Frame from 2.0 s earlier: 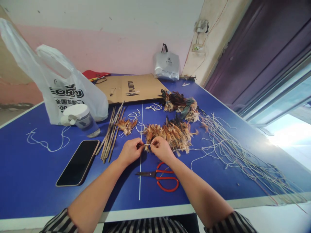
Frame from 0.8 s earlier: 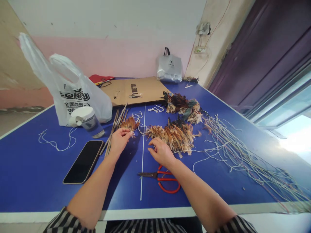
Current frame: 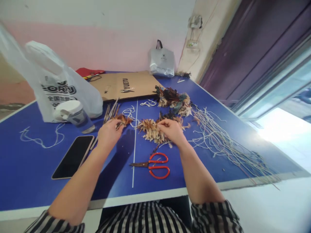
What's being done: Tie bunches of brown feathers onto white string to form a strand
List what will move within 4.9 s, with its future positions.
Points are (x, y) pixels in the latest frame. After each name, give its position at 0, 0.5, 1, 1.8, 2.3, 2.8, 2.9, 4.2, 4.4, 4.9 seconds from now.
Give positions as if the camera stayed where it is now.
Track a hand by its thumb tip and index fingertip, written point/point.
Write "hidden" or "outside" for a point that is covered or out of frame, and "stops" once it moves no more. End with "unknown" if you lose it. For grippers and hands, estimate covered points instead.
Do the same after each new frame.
length of white string: (193, 141) (184, 142) (185, 139) (153, 136) (149, 135) (147, 133) (148, 131) (146, 149) (145, 152) (146, 146)
left hand: (123, 127)/(122, 123) (157, 148)/(157, 149) (165, 144)/(164, 146) (147, 146)/(151, 148) (143, 141)/(146, 145) (138, 141)/(141, 140) (140, 142)/(143, 142) (145, 148)/(148, 155) (146, 152)/(149, 156) (144, 149)/(145, 152)
right hand: (160, 126)/(158, 127) (196, 143)/(193, 141) (191, 141)/(189, 142) (162, 127)/(162, 128) (158, 131)/(158, 133) (163, 125)/(162, 127) (161, 127)/(161, 128) (150, 149)/(151, 150) (149, 150)/(150, 151) (152, 150)/(150, 148)

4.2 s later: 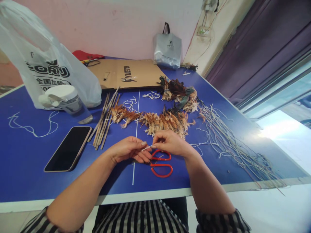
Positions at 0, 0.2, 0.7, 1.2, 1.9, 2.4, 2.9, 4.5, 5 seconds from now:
length of white string: (150, 147) (149, 150) (150, 143) (156, 140) (156, 141) (155, 143) (155, 142) (173, 142) (179, 147)
left hand: (148, 144)/(151, 153) (149, 149)/(152, 153) (147, 145)/(148, 148) (144, 141)/(146, 143) (145, 140)/(147, 140) (150, 147)/(151, 150) (151, 150)/(152, 155) (153, 144)/(149, 146) (145, 152)/(140, 154)
right hand: (153, 146)/(155, 147) (153, 147)/(153, 148) (156, 147)/(153, 144) (169, 143)/(165, 141) (163, 142)/(162, 142) (159, 141)/(159, 141) (161, 138)/(162, 139) (199, 147)/(192, 145) (218, 146)/(212, 145)

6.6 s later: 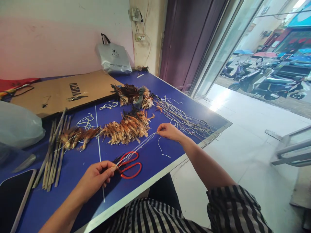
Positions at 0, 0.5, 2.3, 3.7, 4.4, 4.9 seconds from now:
length of white string: (138, 147) (144, 142) (139, 136) (132, 151) (136, 158) (118, 140)
left hand: (118, 167)/(116, 171) (117, 167)/(115, 172) (94, 167)/(89, 168) (126, 161)/(129, 160) (123, 163)/(123, 168) (104, 138)/(105, 142)
right hand: (158, 134)/(157, 133) (169, 121)/(170, 121) (184, 111)/(183, 112) (127, 162)/(127, 163) (142, 137)/(144, 138) (128, 147)/(126, 153)

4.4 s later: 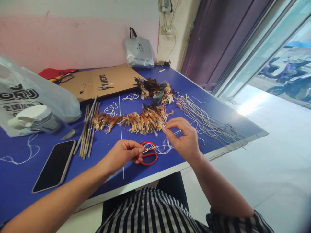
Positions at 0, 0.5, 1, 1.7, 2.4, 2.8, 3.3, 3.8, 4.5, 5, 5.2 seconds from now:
red-handled scissors: (147, 154) (147, 154) (147, 154) (137, 155) (163, 162) (144, 168) (146, 153) (145, 154) (143, 156) stops
length of white string: (158, 148) (144, 128) (152, 126) (154, 137) (152, 137) (152, 137) (149, 135) (145, 138) stops
left hand: (146, 149)/(144, 154) (133, 123)/(132, 127) (124, 140)/(123, 144) (126, 147)/(125, 150) (125, 140)/(125, 143) (123, 142)/(125, 145) (120, 147)/(121, 150) (119, 151)/(121, 154) (126, 140)/(132, 147) (128, 145)/(133, 149) (128, 144)/(132, 149)
right hand: (166, 129)/(168, 130) (152, 136)/(149, 141) (182, 113)/(180, 117) (144, 158)/(142, 155) (159, 168)/(153, 157) (143, 170)/(136, 157) (140, 156)/(136, 146) (137, 157)/(136, 147) (139, 160)/(134, 152) (141, 158)/(136, 156) (141, 158)/(133, 153)

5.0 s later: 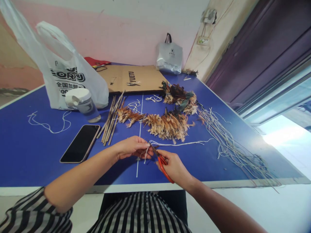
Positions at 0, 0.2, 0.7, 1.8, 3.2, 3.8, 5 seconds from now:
red-handled scissors: (161, 162) (161, 162) (165, 161) (168, 163) (161, 163) (162, 161) (164, 144)
length of white string: (170, 145) (170, 145) (175, 146) (177, 149) (172, 150) (173, 150) (153, 157)
left hand: (152, 146)/(153, 151) (152, 145)/(152, 151) (154, 148)/(154, 156) (154, 144)/(153, 153) (150, 149)/(151, 157) (151, 150)/(150, 157) (148, 145)/(150, 153)
right hand: (159, 163)/(153, 158) (159, 162)/(152, 154) (160, 169)/(152, 155) (162, 169)/(157, 157) (157, 155)/(152, 161) (156, 152)/(154, 161) (151, 145)/(151, 134)

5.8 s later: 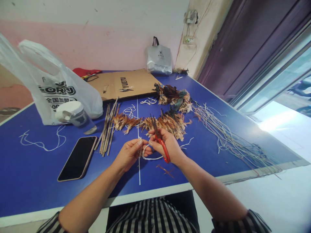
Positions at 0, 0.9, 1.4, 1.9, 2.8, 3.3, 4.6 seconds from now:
red-handled scissors: (161, 142) (164, 180) (155, 169) (156, 165) (159, 166) (165, 163) (167, 151)
length of white string: (150, 157) (158, 147) (159, 148) (160, 149) (169, 151) (155, 145) (140, 135)
left hand: (143, 142)/(148, 143) (133, 129)/(135, 129) (132, 132)/(135, 132) (132, 134)/(132, 134) (147, 137)/(148, 141) (153, 147)/(153, 153) (138, 133)/(137, 139)
right hand: (149, 143)/(149, 134) (159, 170)/(151, 178) (150, 160)/(143, 165) (150, 156)/(144, 159) (152, 157)/(150, 163) (163, 150)/(158, 159) (154, 153)/(156, 141)

